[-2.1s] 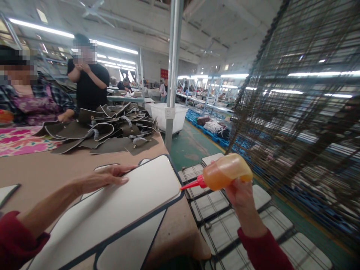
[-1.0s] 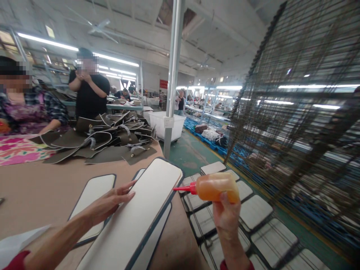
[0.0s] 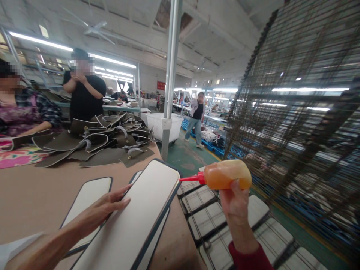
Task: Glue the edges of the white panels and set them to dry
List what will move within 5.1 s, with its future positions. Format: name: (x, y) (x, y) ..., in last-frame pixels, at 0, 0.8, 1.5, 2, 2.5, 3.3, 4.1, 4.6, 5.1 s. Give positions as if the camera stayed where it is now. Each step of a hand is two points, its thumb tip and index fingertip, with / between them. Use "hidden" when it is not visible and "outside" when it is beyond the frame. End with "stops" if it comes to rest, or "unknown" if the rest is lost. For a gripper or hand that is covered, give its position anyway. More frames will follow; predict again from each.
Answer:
amber glue bottle with red nozzle: (226, 175) (228, 177) (226, 185) (222, 189) (219, 194) (214, 200) (210, 209) (205, 216) (203, 167)
white panel with dark trim: (132, 218) (137, 218) (143, 222) (143, 226) (142, 228) (146, 220) (146, 202) (143, 190) (152, 212)
left hand: (132, 196)/(135, 185) (134, 196)/(136, 187) (140, 196)/(140, 187) (145, 196)/(142, 185) (145, 191)/(141, 181) (146, 182)/(148, 173) (145, 175)/(148, 168) (140, 170)/(137, 164) (154, 181)/(151, 179)
right hand: (232, 179)/(232, 171) (236, 180)/(236, 171) (234, 187)/(233, 176) (230, 191)/(229, 180) (226, 195)/(224, 181) (224, 203)/(220, 184) (217, 215)/(215, 185) (215, 216)/(209, 193) (207, 168)/(214, 159)

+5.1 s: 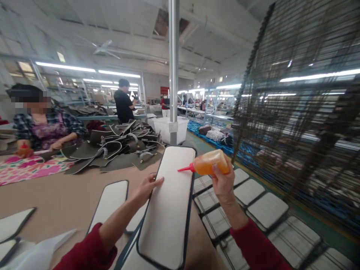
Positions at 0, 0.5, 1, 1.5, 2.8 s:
amber glue bottle with red nozzle: (210, 164) (200, 197) (215, 168) (237, 182) (351, 219)
white panel with dark trim: (168, 206) (166, 191) (172, 196) (180, 201) (274, 247)
left hand: (167, 179)/(164, 178) (162, 178)/(162, 168) (167, 179)/(171, 170) (177, 185)/(181, 177) (265, 218)/(259, 203)
right hand: (214, 164)/(221, 156) (206, 197)/(212, 181) (218, 169)/(226, 162) (245, 185)/(249, 179) outside

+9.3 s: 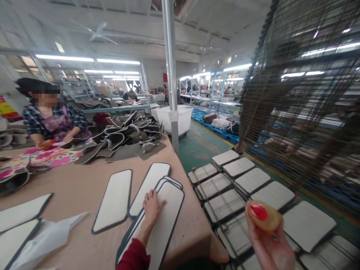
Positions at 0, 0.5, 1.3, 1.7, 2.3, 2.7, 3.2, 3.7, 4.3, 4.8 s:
amber glue bottle with red nozzle: (264, 216) (245, 203) (250, 201) (259, 205) (276, 211) (308, 199) (324, 181) (319, 162) (255, 173) (254, 179)
white panel with dark trim: (157, 225) (160, 225) (175, 211) (176, 210) (179, 211) (181, 219) (205, 225) (187, 233) outside outside
left hand: (161, 200)/(156, 192) (162, 200)/(158, 191) (169, 202)/(178, 191) (172, 199)/(178, 196) (176, 192)/(177, 191) (198, 187)/(195, 182) (219, 198)/(216, 195) (214, 210)/(213, 211) (190, 230)/(190, 230) (191, 238)/(194, 235)
right hand: (274, 221)/(257, 209) (255, 202)/(244, 194) (264, 200)/(254, 193) (276, 205)/(263, 196) (296, 210)/(280, 200) (335, 202)/(313, 188) (355, 186)/(327, 163) outside/(310, 138) (279, 177)/(247, 144) (277, 184)/(245, 153)

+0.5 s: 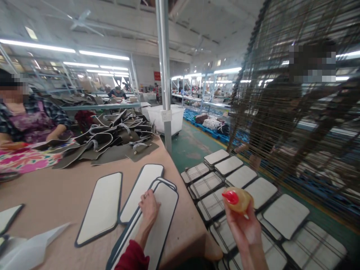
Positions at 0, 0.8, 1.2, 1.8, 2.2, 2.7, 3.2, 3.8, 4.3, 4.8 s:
amber glue bottle with red nozzle: (238, 200) (243, 198) (252, 201) (267, 206) (294, 193) (308, 177) (310, 161) (253, 172) (252, 178) (264, 182)
white panel with dark trim: (155, 229) (170, 213) (171, 212) (175, 213) (180, 223) (205, 227) (190, 239) outside outside outside
left hand: (156, 202)/(152, 193) (164, 204)/(173, 192) (166, 201)/(172, 197) (171, 193)/(172, 192) (194, 188)/(191, 183) (216, 198)/(213, 195) (212, 210)/(211, 211) (190, 234)/(190, 233) (192, 242)/(195, 238) (186, 221)/(186, 221)
right hand: (248, 199)/(237, 191) (256, 197)/(246, 190) (267, 201)/(255, 193) (284, 204)/(270, 195) (317, 195)/(298, 183) (334, 181)/(310, 160) (351, 166)/(301, 139) (278, 177)/(244, 145) (276, 183)/(242, 153) (287, 187)/(260, 160)

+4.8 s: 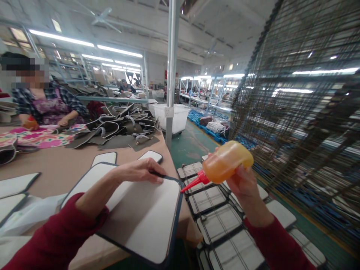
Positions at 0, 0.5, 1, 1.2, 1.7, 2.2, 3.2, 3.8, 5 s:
amber glue bottle with red nozzle: (227, 162) (224, 164) (218, 164) (216, 166) (214, 169) (213, 173) (220, 173) (215, 167) (208, 164)
white panel with dark trim: (127, 210) (123, 209) (118, 209) (116, 208) (116, 205) (119, 203) (128, 210) (133, 211) (134, 209)
left hand: (165, 185)/(167, 189) (162, 180)/(163, 184) (159, 178)/(159, 183) (158, 176)/(158, 181) (154, 173)/(157, 175) (151, 171)/(155, 173) (147, 169)/(148, 167) (146, 167)/(142, 168) (145, 165)/(140, 168)
right hand: (237, 163)/(229, 148) (234, 166)/(231, 148) (227, 166)/(225, 146) (225, 168)/(222, 147) (224, 173)/(219, 155) (223, 177)/(216, 158) (228, 178)/(229, 160) (221, 169)/(224, 156) (214, 164)/(213, 154)

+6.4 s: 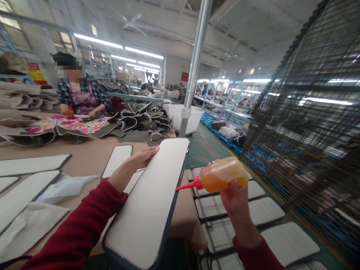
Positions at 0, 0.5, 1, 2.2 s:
amber glue bottle with red nozzle: (222, 175) (220, 179) (217, 181) (214, 187)
white panel with dark trim: (150, 201) (152, 194) (151, 189) (148, 182)
left hand: (163, 151)/(161, 150) (162, 149)/(160, 149) (158, 149)/(158, 148) (146, 149)/(151, 148)
right hand: (232, 178)/(231, 156) (230, 182)/(227, 161) (228, 184)/(223, 167) (224, 191)/(220, 171)

